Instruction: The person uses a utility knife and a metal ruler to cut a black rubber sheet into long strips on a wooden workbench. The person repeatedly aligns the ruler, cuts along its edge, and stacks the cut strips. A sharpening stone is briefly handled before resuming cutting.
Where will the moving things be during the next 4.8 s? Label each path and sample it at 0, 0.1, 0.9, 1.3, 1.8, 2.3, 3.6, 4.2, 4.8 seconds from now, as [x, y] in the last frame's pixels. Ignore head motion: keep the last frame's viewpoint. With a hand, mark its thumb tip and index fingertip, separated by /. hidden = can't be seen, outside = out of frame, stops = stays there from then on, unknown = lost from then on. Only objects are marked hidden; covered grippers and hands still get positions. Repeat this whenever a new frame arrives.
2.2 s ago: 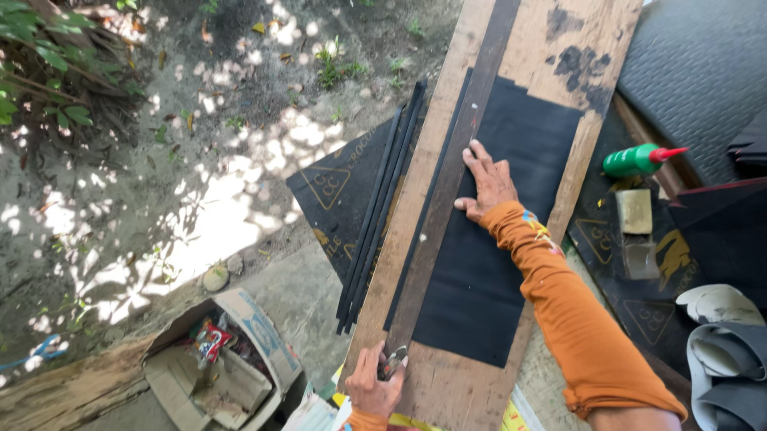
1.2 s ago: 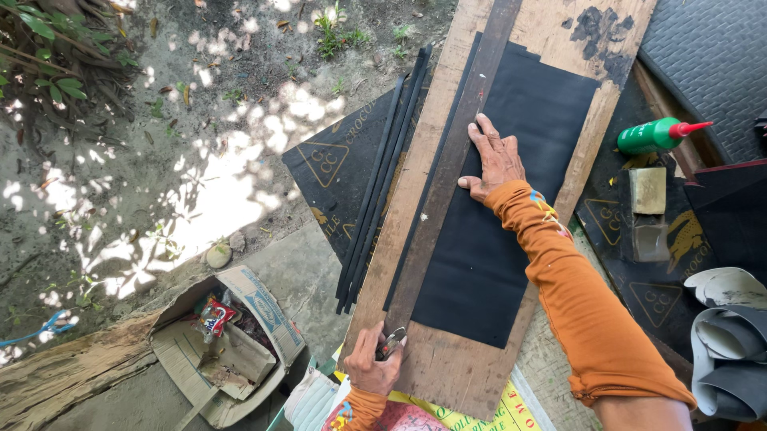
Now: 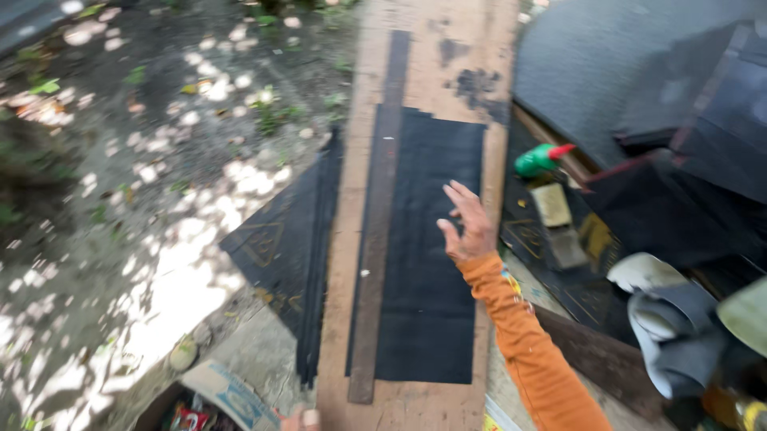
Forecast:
metal utility knife: [429, 344] [437, 335] [534, 227] [534, 223] [531, 235] [526, 229] [536, 236] [536, 227] [530, 218]
left hand: [329, 405]/[310, 392] [318, 391]/[308, 378] [527, 244]/[528, 239] [524, 240]/[528, 239] [530, 237]/[526, 234] [515, 232]/[521, 232] [525, 239]/[530, 234] [531, 233]/[532, 230] [519, 236]/[526, 231]
right hand: [445, 224]/[450, 191] [484, 226]/[493, 196] [534, 247]/[597, 236] [532, 242]/[593, 231] [536, 239]/[596, 228] [533, 234]/[592, 225] stops

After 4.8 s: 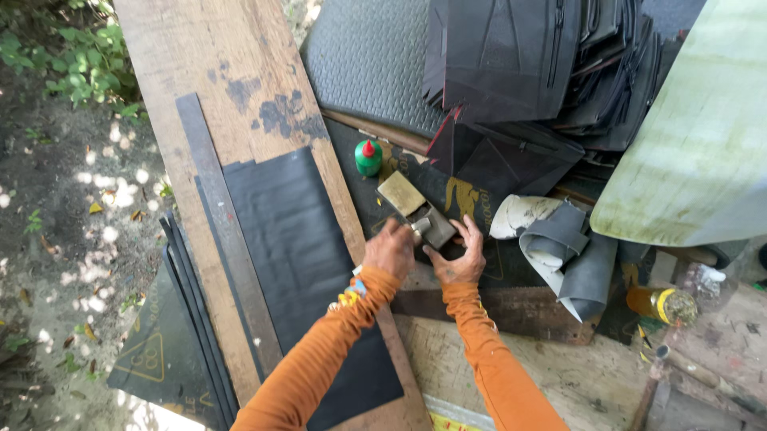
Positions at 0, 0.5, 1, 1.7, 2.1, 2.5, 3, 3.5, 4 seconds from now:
metal utility knife: [413, 230] [423, 246] [422, 237] [419, 250] [418, 250] [413, 236] [418, 249] [411, 240] [406, 232]
left hand: [411, 252]/[415, 245] [414, 250]/[416, 245] [420, 248]/[417, 245] [411, 242]/[414, 244] [413, 243]/[414, 243] [420, 240]/[414, 246] [416, 241]/[414, 242] [410, 234]/[406, 236] [411, 228]/[404, 237]

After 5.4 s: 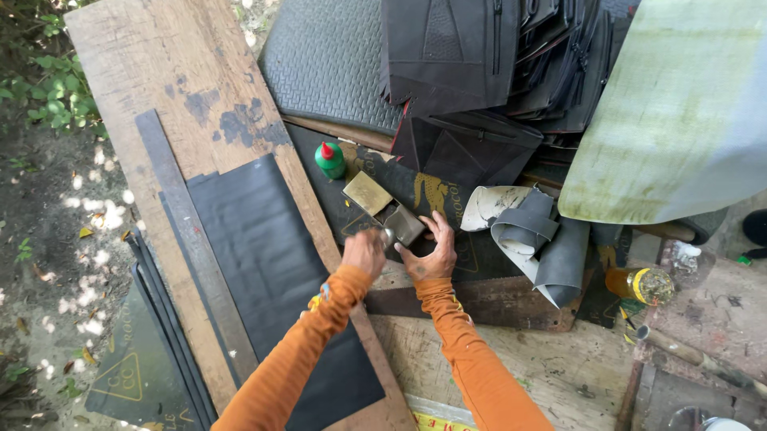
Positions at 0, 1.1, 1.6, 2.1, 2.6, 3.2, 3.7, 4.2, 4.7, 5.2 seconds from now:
metal utility knife: [383, 237] [387, 243] [387, 230] [393, 242] [389, 246] [393, 243] [383, 232] [390, 240] [390, 252] [450, 250]
left hand: [383, 239]/[382, 244] [388, 242]/[388, 235] [388, 239]/[386, 236] [384, 240]/[386, 242] [380, 240]/[382, 240] [389, 244]/[387, 240] [384, 236]/[380, 242] [386, 244]/[380, 248] [393, 255]/[397, 263] [447, 251]/[444, 259]
right hand: [396, 245]/[436, 213] [397, 243]/[436, 211] [398, 244]/[436, 211] [397, 243]/[436, 211] [395, 243]/[435, 210] [397, 243]/[435, 211] [394, 243]/[435, 210] [396, 245]/[433, 211] [455, 243]/[465, 221] [491, 253]/[474, 230]

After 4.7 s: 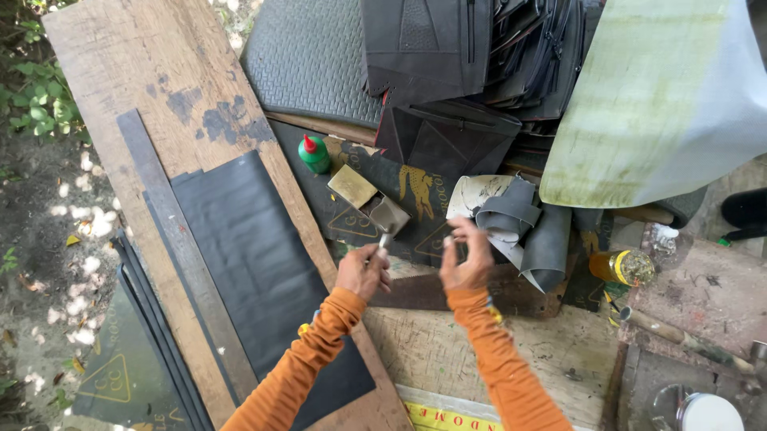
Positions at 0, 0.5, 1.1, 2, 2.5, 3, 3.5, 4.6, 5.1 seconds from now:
metal utility knife: [382, 245] [443, 243] [447, 242] [278, 428] outside outside outside outside outside
long dark metal ruler: [192, 269] [192, 269] [192, 269] [192, 269] [215, 293] [221, 294] [218, 306] [220, 299] [234, 293]
left hand: [385, 248]/[390, 257] [440, 244]/[437, 252] [435, 264]/[440, 254] [286, 423]/[277, 430] outside outside outside outside outside
right hand: [447, 236]/[456, 214] [483, 244]/[465, 222] [488, 236]/[486, 203] [343, 258]/[329, 236] [231, 242]/[205, 225] [229, 242]/[203, 211] [236, 242]/[217, 212] [226, 244]/[202, 214] [227, 247]/[209, 216]

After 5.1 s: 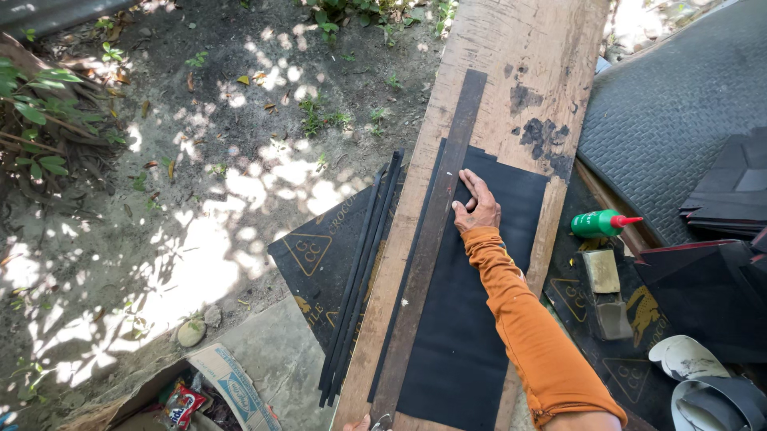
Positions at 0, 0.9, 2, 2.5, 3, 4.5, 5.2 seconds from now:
metal utility knife: [381, 423] [362, 238] [328, 252] [340, 213] [434, 162] [430, 157] [430, 157]
left hand: [381, 397]/[368, 378] [364, 238]/[365, 225] [331, 245]/[333, 256] [346, 215]/[350, 225] [437, 158]/[439, 167] [435, 158]/[429, 159] [435, 161]/[427, 160]
right hand: [455, 204]/[467, 171] [433, 229]/[453, 165] [435, 226]/[453, 165] [435, 213]/[448, 163] [437, 222]/[450, 156] stops

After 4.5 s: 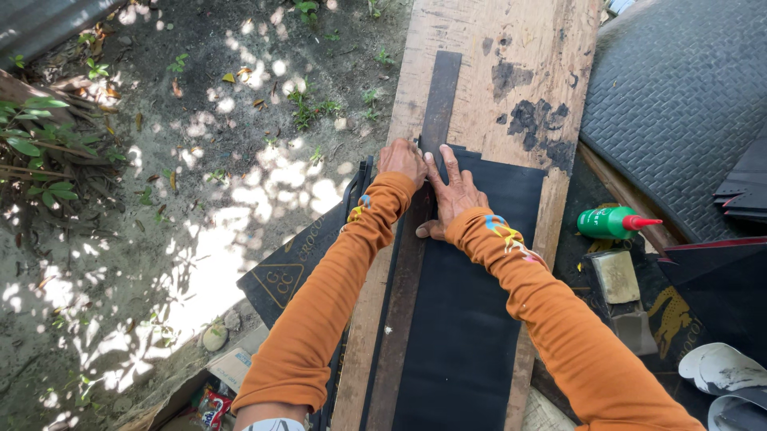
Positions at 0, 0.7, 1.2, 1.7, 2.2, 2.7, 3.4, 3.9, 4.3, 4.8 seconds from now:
metal utility knife: [416, 150] [417, 149] [411, 196] [406, 222] [411, 225] [402, 268] [397, 302] [395, 302] [389, 349] [385, 366]
left hand: [422, 151]/[416, 151] [422, 154]/[414, 153] [413, 198]/[411, 196] [408, 225]/[407, 224] [413, 226]/[411, 227] [405, 276]/[400, 269] [399, 310]/[398, 312] [399, 309]/[400, 305] [400, 364]/[391, 360] [387, 375]/[388, 366]
right hand: [424, 238]/[428, 152] [424, 237]/[430, 150] [428, 231]/[429, 149] [420, 253]/[416, 205] [419, 314]/[423, 232] [424, 309]/[422, 234] [404, 390]/[411, 310] [409, 393]/[409, 307] [409, 380]/[413, 308] [410, 414]/[400, 338]

